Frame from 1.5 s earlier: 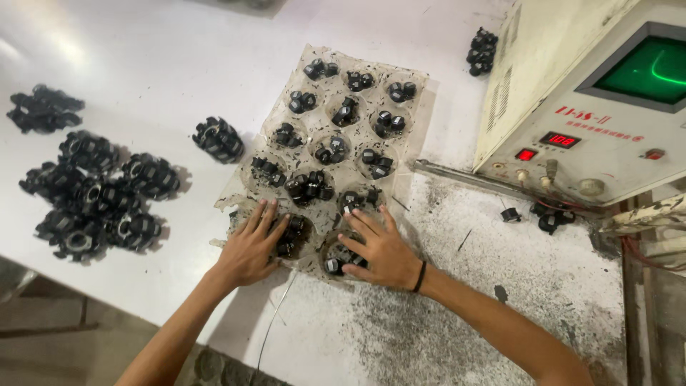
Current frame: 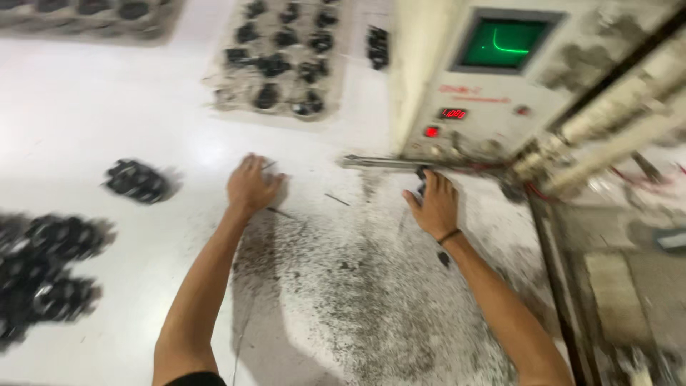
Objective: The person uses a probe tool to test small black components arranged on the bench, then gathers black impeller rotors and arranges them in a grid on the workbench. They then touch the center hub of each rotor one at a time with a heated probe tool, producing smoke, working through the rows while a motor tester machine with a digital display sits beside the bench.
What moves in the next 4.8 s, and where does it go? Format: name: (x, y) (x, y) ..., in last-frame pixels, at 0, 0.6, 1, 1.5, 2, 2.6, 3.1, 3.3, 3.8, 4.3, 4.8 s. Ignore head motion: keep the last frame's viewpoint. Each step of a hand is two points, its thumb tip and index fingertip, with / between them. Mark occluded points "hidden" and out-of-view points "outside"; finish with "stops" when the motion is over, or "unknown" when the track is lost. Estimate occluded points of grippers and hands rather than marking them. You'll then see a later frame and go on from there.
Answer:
bunch of small black components: (424, 180) (248, 157) (72, 157) stops
black rotor: (131, 178) (122, 198) (202, 233) (202, 233) (202, 233) (202, 233) (202, 233) (289, 259) (420, 256) (446, 224) (484, 188)
black rotor: hidden hidden hidden hidden hidden hidden hidden hidden (419, 342) (467, 288) (478, 223)
left hand: (284, 167)/(262, 151) (160, 196)/(162, 188) (166, 225)/(149, 195) outside (148, 197)/(131, 182) (65, 244)/(51, 233) (153, 225)/(138, 207) (250, 267)/(225, 256) (403, 356)/(408, 330) (452, 246)/(452, 226) (487, 202)/(494, 181)
right hand: (402, 189)/(423, 164) (223, 174)/(219, 148) (197, 184)/(196, 163) (232, 193)/(230, 177) (229, 197)/(227, 171) (215, 188)/(216, 157) (272, 240)/(265, 204) (290, 289)/(278, 241) (428, 285)/(420, 254) (466, 314)/(469, 291) (477, 249)/(485, 231)

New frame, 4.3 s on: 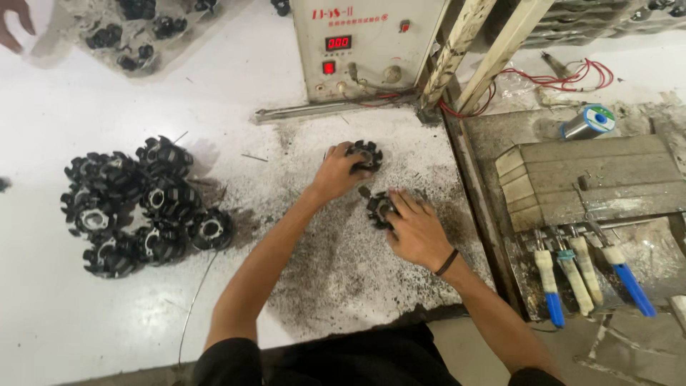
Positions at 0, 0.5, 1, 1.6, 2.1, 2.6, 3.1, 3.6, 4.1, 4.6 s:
black rotor: (363, 157) (393, 112) (396, 117) stops
black rotor: (384, 210) (391, 149) (398, 149) (397, 156) (407, 154) stops
black rotor: (163, 157) (163, 157) (168, 156) (402, 230) (407, 187) (407, 190) (420, 192) stops
black rotor: hidden hidden hidden (264, 175) (264, 175) (338, 209) (428, 249) (425, 233) (424, 229) (434, 221)
black rotor: hidden hidden hidden hidden hidden (317, 175) (317, 175) (361, 226) (430, 283) (432, 258)
left hand: (370, 176)/(367, 156) (396, 127)/(399, 104) (191, 140)/(167, 134) (385, 242)/(400, 224) (400, 166)/(400, 140) (344, 228)/(331, 201) (406, 212)/(412, 192) (351, 254)/(362, 233) (417, 257)/(422, 233) (243, 218)/(215, 215)
right hand: (388, 235)/(390, 213) (396, 174)/(402, 156) (398, 171)/(406, 152) (409, 200)/(406, 184) (406, 213)/(413, 197) (407, 207)/(414, 195) (420, 271)/(433, 255) (416, 256)/(428, 243) (421, 304)/(433, 285) (419, 258)/(426, 239)

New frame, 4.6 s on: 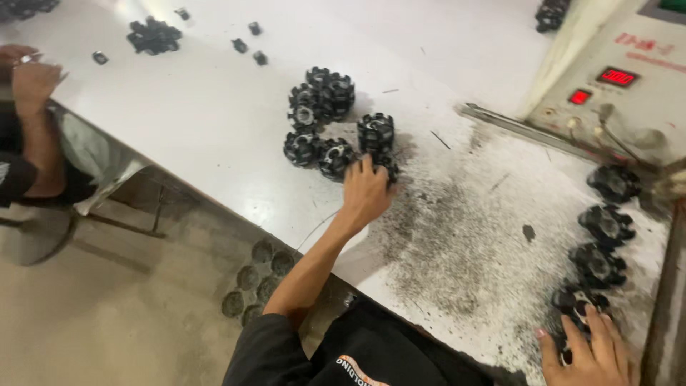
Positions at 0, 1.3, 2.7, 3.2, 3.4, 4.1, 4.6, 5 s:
black rotor: (568, 345) (577, 363) stops
black rotor: (381, 172) (549, 180) (571, 168) stops
black rotor: hidden (527, 223) (562, 206) stops
black rotor: (375, 131) (375, 131) (542, 253) (542, 241) (541, 239) (546, 242) stops
black rotor: hidden hidden (407, 160) (420, 178) (448, 219) (527, 306) (527, 281) (533, 285)
black rotor: hidden hidden hidden hidden (422, 183) (422, 183) (447, 241) (512, 337)
left hand: (402, 185)/(382, 168) (536, 200)/(551, 183) (547, 221)/(565, 200) (436, 181)/(423, 176) (466, 226)/(458, 217) (527, 258)/(542, 243) (448, 269)/(442, 247) (512, 302)/(527, 286)
right hand: (541, 334)/(563, 323) (511, 246)/(530, 238) (517, 268)/(540, 248) (521, 262)/(540, 252) (520, 260)/(540, 250) (504, 312)/(530, 292) (507, 299)/(526, 285) (490, 350)/(512, 339)

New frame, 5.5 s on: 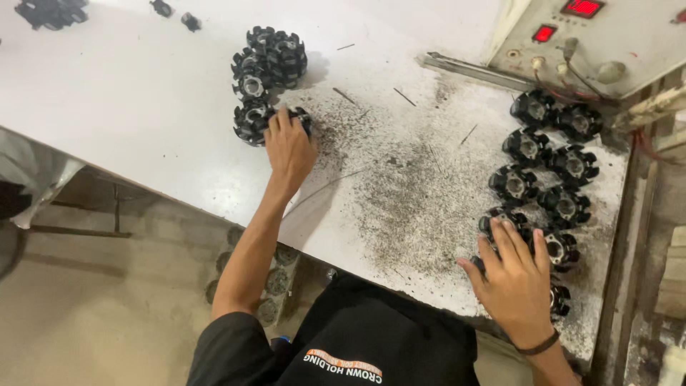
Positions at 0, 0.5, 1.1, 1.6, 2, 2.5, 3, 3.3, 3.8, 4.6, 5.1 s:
black rotor: (294, 123) (429, 168) (478, 110) (492, 96) stops
black rotor: hidden (323, 139) (460, 154) (479, 132) stops
black rotor: (284, 58) (284, 58) (284, 58) (284, 58) (330, 77) (456, 183) (462, 171) (461, 171) (466, 175) stops
black rotor: hidden hidden hidden hidden hidden (342, 103) (343, 101) (422, 202) (452, 220) (453, 218) (450, 215)
black rotor: hidden hidden hidden hidden hidden hidden hidden (343, 108) (350, 121) (435, 268) (441, 260)
left hand: (318, 133)/(298, 120) (346, 161)/(329, 139) (474, 129)/(481, 108) (383, 60)/(370, 29) (347, 93)/(336, 81) (462, 160)/(474, 139) (363, 114)/(350, 94) (419, 229)/(417, 197) (363, 149)/(348, 136) (436, 240)/(444, 219) (455, 194)/(465, 176)
right hand: (462, 260)/(483, 241) (424, 192)/(438, 172) (446, 177)/(467, 167) (461, 180)/(478, 162) (457, 150)/(478, 139) (439, 205)/(457, 190) (444, 194)/(466, 177) (462, 201)/(471, 176) (446, 247)/(455, 211) (412, 285)/(437, 274) (416, 258)/(448, 260)

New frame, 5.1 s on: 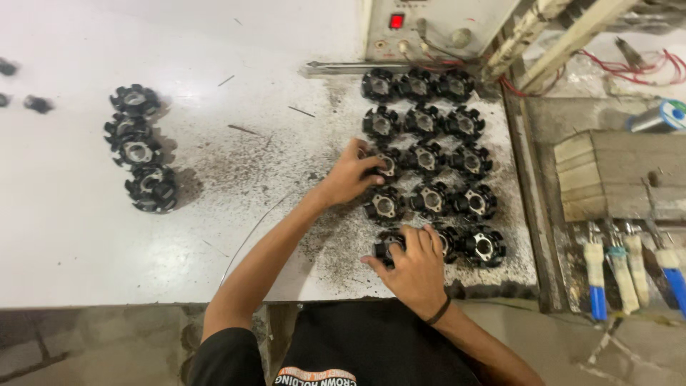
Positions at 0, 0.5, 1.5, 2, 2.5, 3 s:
black rotor: (151, 189) (164, 173) (333, 103) (338, 88) stops
black rotor: hidden hidden (337, 152) (339, 125) (338, 121) (340, 128)
black rotor: (135, 102) (135, 102) (135, 102) (132, 97) (294, 154) (339, 168)
black rotor: (138, 152) (138, 152) (138, 152) (124, 148) (198, 162) (216, 162)
black rotor: (126, 130) (126, 130) (126, 130) (120, 125) (221, 140) (221, 140)
left hand: (381, 182)/(384, 163) (194, 180)/(169, 173) (335, 119)/(333, 98) (168, 98)/(131, 78) (290, 180)/(297, 161) (237, 177)/(215, 141)
right hand: (368, 256)/(396, 245) (336, 203)/(346, 177) (329, 169)/(345, 157) (349, 152)/(359, 128) (339, 146)/(347, 128) (339, 194)/(351, 178)

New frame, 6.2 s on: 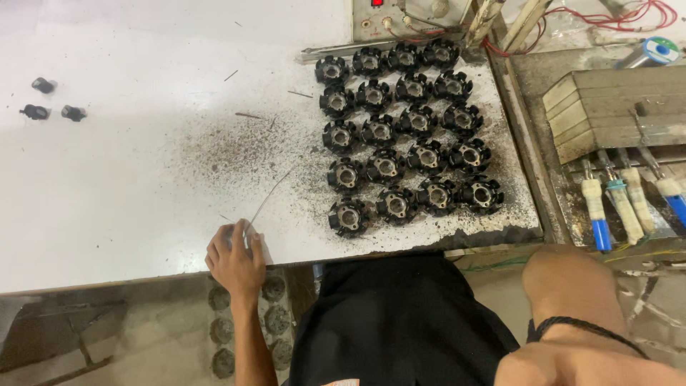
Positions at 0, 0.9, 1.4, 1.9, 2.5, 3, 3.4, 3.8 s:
thin solder wire: (263, 204) (265, 202) (267, 198) (256, 212) (351, 224) (351, 259) (396, 290) (454, 267)
left hand: (254, 235)/(242, 222) (254, 238)/(243, 224) (255, 236)/(242, 221) (244, 258)/(222, 251) (250, 282)/(250, 286) (252, 279)/(253, 281) (340, 294)/(344, 279) (415, 280)/(421, 279)
right hand: outside outside (558, 381)/(528, 371) (303, 239)/(287, 225) (413, 190)/(406, 175) unknown

